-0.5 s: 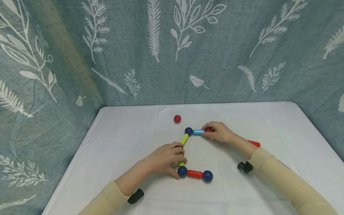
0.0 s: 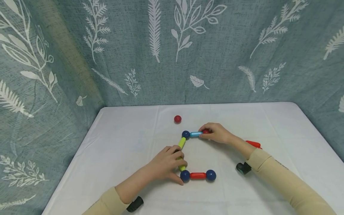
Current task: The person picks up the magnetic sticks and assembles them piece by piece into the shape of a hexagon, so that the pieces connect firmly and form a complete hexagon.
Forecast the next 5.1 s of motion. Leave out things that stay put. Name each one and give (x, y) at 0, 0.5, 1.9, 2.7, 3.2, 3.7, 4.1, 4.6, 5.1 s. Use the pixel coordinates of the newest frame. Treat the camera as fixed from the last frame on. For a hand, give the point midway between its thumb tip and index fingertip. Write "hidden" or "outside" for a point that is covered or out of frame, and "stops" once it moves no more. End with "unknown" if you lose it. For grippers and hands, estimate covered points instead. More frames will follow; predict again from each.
chain of magnetic sticks and balls: (185, 156) (187, 158) (189, 159) (187, 163) (186, 166) (184, 167) stops
red magnetic stick: (253, 144) (253, 144) (238, 136) (208, 137) (204, 137) (193, 137) stops
red magnetic ball: (178, 119) (178, 119) (178, 119) (178, 119) (178, 119) (178, 119) (178, 119) (184, 122) (205, 131)
left hand: (178, 173) (182, 173) (198, 133) (191, 135) (188, 136) (186, 136) stops
right hand: (192, 133) (197, 131) (228, 136) (200, 136) (197, 137) (189, 131) (174, 118) (174, 124) (193, 131)

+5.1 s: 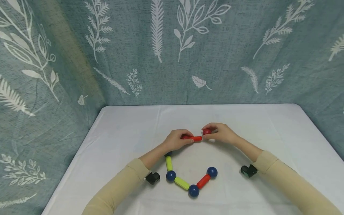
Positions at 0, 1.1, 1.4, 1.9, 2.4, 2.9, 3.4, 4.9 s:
chain of magnetic sticks and balls: (184, 168) (185, 169) (185, 168) (185, 168) (185, 168) (185, 167) (189, 157) hidden
red magnetic stick: (196, 139) (198, 139) (199, 139) (199, 140) (199, 139) (197, 141) (203, 136) hidden
red magnetic ball: (207, 132) (207, 139) (207, 141) (208, 141) (208, 141) (208, 140) (213, 138) hidden
red magnetic stick: (259, 152) (259, 152) (255, 150) (250, 149) (221, 143) (217, 141) (221, 148) hidden
left hand: (186, 138) (194, 138) (196, 140) (196, 140) (196, 140) (204, 158) (204, 176) unknown
right hand: (195, 132) (198, 139) (210, 139) (237, 149) (211, 142) (203, 140) (205, 137) unknown

